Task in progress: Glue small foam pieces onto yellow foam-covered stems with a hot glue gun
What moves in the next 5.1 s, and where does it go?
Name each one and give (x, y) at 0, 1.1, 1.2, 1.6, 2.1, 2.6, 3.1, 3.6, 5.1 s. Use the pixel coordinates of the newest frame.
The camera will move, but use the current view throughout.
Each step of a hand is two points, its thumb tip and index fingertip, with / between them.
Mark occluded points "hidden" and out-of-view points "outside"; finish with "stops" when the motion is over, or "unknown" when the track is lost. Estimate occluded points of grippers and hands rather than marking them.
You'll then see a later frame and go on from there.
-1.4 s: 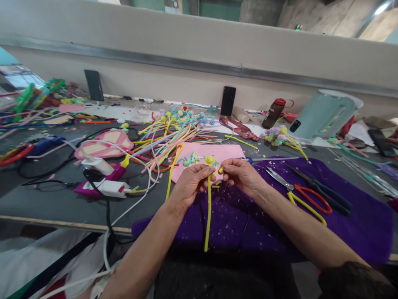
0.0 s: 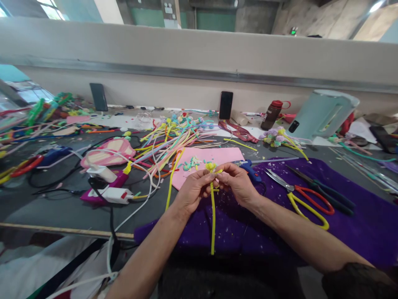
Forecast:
right hand: (217, 176)/(218, 173) (221, 179)/(221, 181) (220, 180)/(221, 181) (222, 178)/(223, 180) (225, 179)/(222, 181) (223, 177)/(220, 180) (222, 176)/(220, 174) (221, 180)/(221, 180) (247, 169)/(252, 174)

